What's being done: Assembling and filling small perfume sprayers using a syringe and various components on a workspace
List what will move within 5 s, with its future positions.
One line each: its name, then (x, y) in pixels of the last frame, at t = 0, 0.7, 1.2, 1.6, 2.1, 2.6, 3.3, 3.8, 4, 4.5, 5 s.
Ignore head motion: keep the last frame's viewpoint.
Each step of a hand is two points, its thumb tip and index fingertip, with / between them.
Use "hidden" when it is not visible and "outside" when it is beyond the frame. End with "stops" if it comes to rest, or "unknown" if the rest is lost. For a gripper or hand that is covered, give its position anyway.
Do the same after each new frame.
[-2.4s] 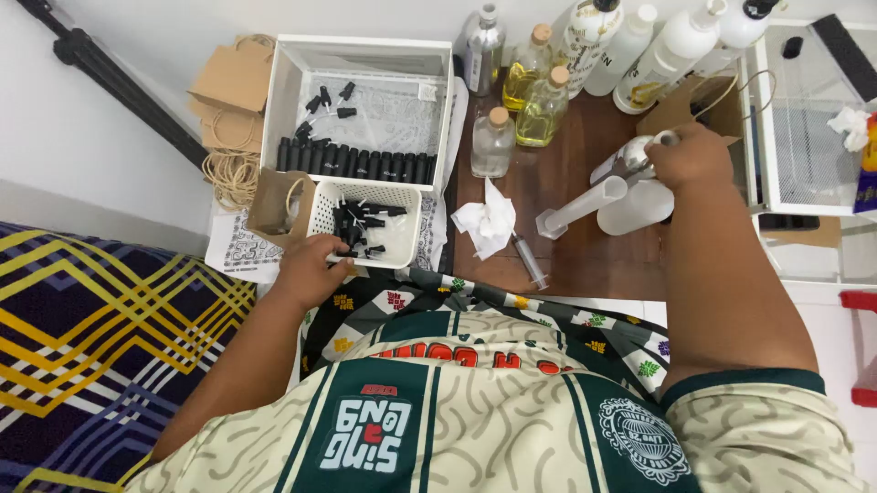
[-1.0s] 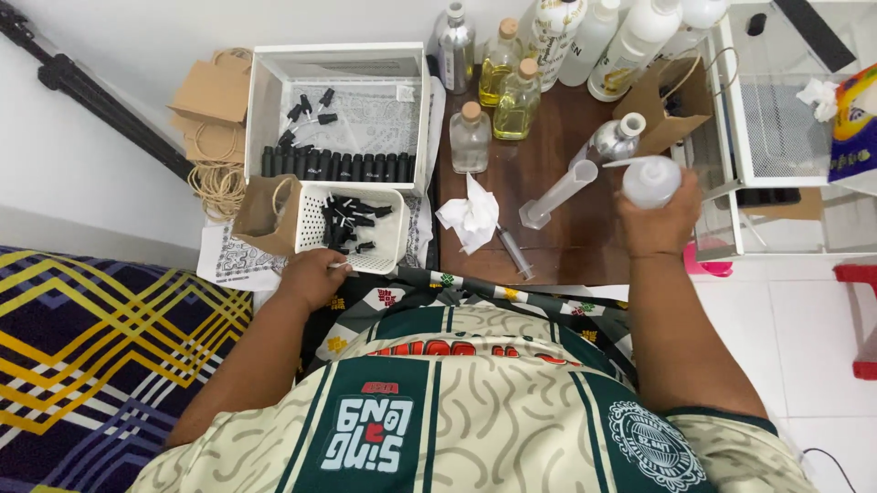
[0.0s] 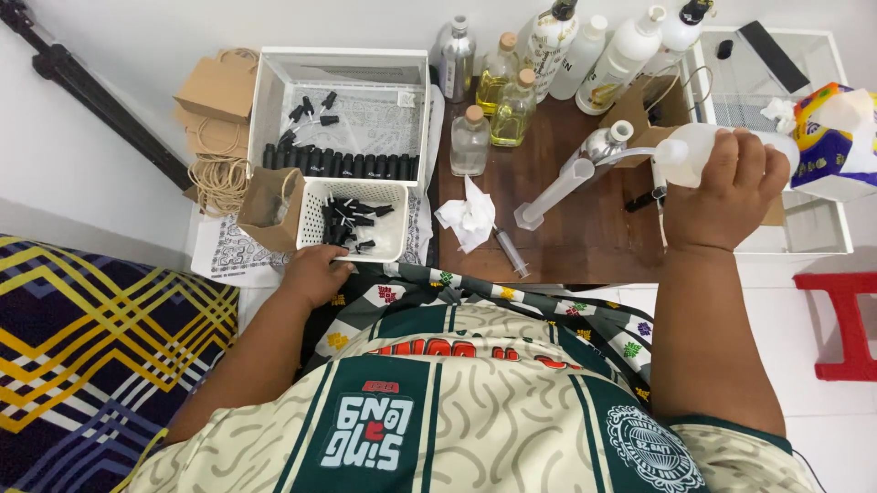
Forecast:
translucent squeeze wash bottle: (724, 156) (722, 156) (726, 155) (733, 147) (732, 147) (737, 138) (743, 136) (734, 139) (737, 140) (700, 150) (638, 194)
right hand: (698, 148)/(724, 135) (701, 149)/(729, 137) (704, 149)/(732, 134) (699, 141)/(725, 125) (704, 142)/(718, 127) (704, 129)/(722, 119) (718, 130)/(727, 118) (704, 130)/(720, 122) (705, 131)/(719, 122) (701, 145)/(720, 128) (615, 200)/(654, 181)

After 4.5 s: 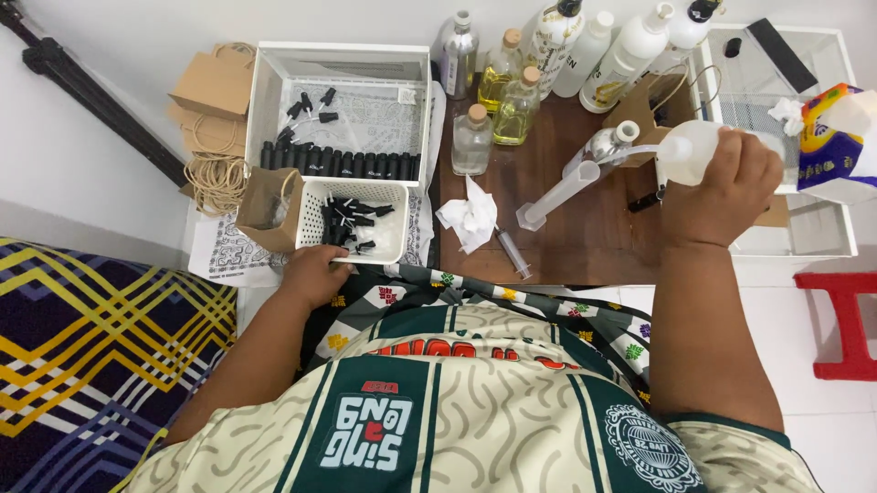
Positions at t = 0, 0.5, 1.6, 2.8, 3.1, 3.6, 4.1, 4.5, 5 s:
translucent squeeze wash bottle: (708, 155) (642, 196) (600, 229) stops
plastic graduated cylinder: (559, 194) (559, 194) (559, 194) (558, 195) (557, 195) (558, 194) (557, 196) (572, 193) (600, 195)
small black perfume vial: hidden hidden hidden hidden hidden hidden (326, 143) (343, 145) (378, 159)
left hand: (349, 266)/(347, 256) (356, 266)/(352, 254) (363, 239)/(362, 233) (366, 155)/(337, 171) (366, 160)/(327, 163) (369, 165)/(315, 154) (350, 165)/(325, 154) (349, 162)/(346, 159) (378, 150)/(383, 146)
right hand: (709, 149)/(729, 132) (618, 201)/(658, 183) (580, 187)/(605, 154) (574, 184)/(593, 166) (573, 187)/(592, 166) (574, 187)/(594, 167) (569, 188)/(586, 164) (584, 183)/(605, 167) (633, 167)/(645, 157)

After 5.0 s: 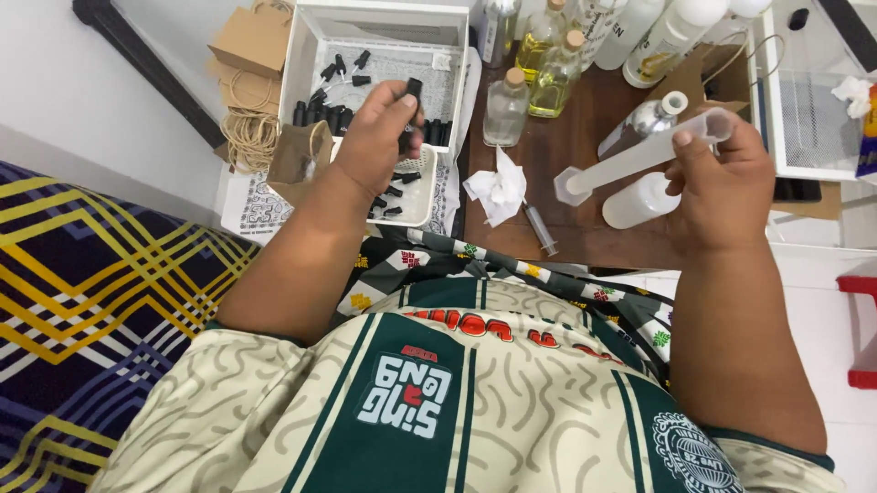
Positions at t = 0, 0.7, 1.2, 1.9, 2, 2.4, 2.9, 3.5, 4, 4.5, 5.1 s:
plastic graduated cylinder: (640, 156) (625, 213) (601, 240) (631, 215) (636, 212) (648, 214) (652, 219) (651, 213) (659, 211) (664, 207) (674, 201)
small black perfume vial: (410, 112) (545, 271) (554, 296) (546, 301) (544, 302) (541, 308) (537, 315) stops
left hand: (411, 102)/(416, 99) (556, 251)/(577, 248) (564, 279)/(583, 267) (558, 280)/(573, 268) (559, 278)/(572, 269) (562, 280)/(568, 282) (562, 281)/(568, 287) (561, 285)/(562, 295) stops
right hand: (678, 128)/(693, 118) (647, 212)/(659, 175) (611, 270)/(594, 227) (591, 284)/(587, 249) (591, 286)/(586, 251) (587, 293)/(580, 261) (586, 305)/(574, 273) (578, 304)/(568, 275) (575, 310)/(566, 282) (571, 308)/(562, 285) (569, 308)/(560, 293)

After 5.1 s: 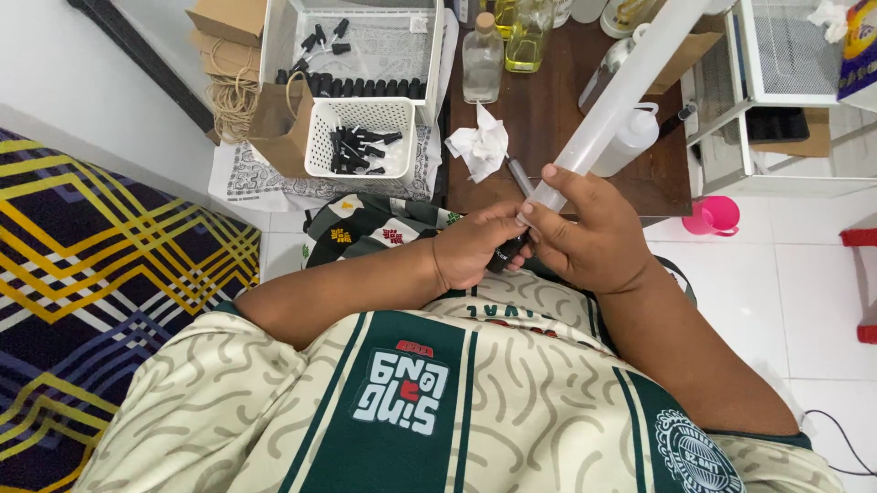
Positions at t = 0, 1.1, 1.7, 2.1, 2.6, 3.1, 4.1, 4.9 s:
plastic graduated cylinder: (621, 93) (629, 98) (575, 127) (566, 153) (575, 162) (583, 156) (598, 157) (598, 157)
small black perfume vial: (508, 249) (505, 252) (508, 242) (504, 233) (503, 217) (504, 205) (514, 195) (521, 192)
left hand: (529, 217)/(536, 224) (533, 219)/(538, 223) (523, 222)/(535, 217) (512, 223)/(530, 213) (513, 232)/(523, 209) (517, 215)/(522, 193) (531, 207)/(531, 185) (533, 204)/(537, 164)
right hand: (535, 227)/(522, 206) (531, 232)/(516, 222) (542, 216)/(539, 184) (585, 172)/(578, 151) (598, 154)/(594, 135) (596, 143)/(620, 122) (619, 146)/(650, 126) (516, 206)/(529, 185)

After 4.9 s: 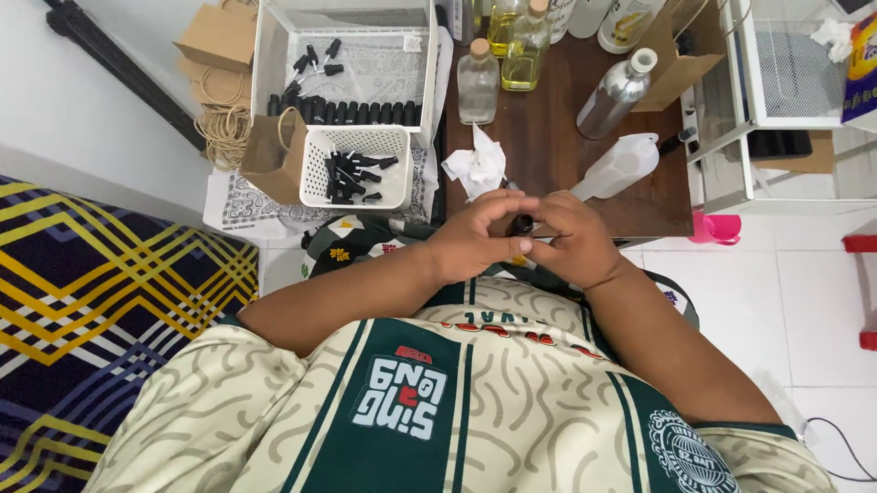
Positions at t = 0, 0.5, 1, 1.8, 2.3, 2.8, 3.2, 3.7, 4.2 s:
small black perfume vial: (519, 226) (535, 210) (538, 203) (517, 215) (506, 216) stops
left hand: (531, 241)/(535, 199) (404, 194)/(391, 180) (358, 197)/(348, 193) (359, 185)/(363, 174) (364, 183)/(357, 173) (359, 165)/(358, 167) (371, 183)/(366, 185) (382, 184)/(378, 185) (354, 177)/(351, 185)
right hand: (514, 241)/(527, 219) (523, 216)/(531, 201) (531, 211)/(539, 193) (516, 221)/(522, 208) (499, 226)/(512, 211) (499, 225)/(510, 209) (502, 225)/(517, 201) (509, 225)/(522, 203) (511, 221)/(521, 202)

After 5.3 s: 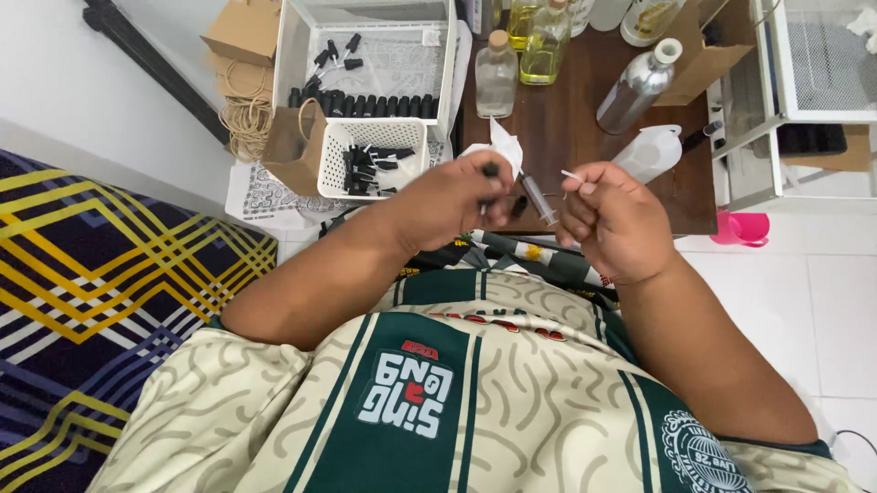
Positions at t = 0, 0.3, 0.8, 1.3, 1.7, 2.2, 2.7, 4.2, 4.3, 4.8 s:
black spray pump head: (488, 185) (512, 188) (532, 206) (532, 204) (527, 205) (527, 213) (527, 220) (524, 227) (527, 228) (471, 190)
thin white dip tube: (573, 175) (539, 227) (558, 240) (562, 237) (563, 238) (560, 243) (555, 250) (555, 245) (558, 244) (529, 194)
left hand: (500, 185)/(511, 180) (507, 173)/(527, 165) (522, 194)/(545, 182) (524, 193)/(547, 183) (528, 204)/(543, 189) (531, 214)/(544, 201) (534, 224)/(544, 210) (537, 243)/(541, 211) (539, 242)/(542, 208) (480, 195)/(478, 177)
right hand: (580, 189)/(569, 181) (538, 231)/(538, 231) (567, 242)/(562, 246) (572, 242)/(565, 243) (574, 239)/(564, 242) (570, 248)/(562, 251) (564, 255)/(554, 260) (571, 248)/(567, 249) (573, 242)/(570, 244) (568, 202)/(574, 182)

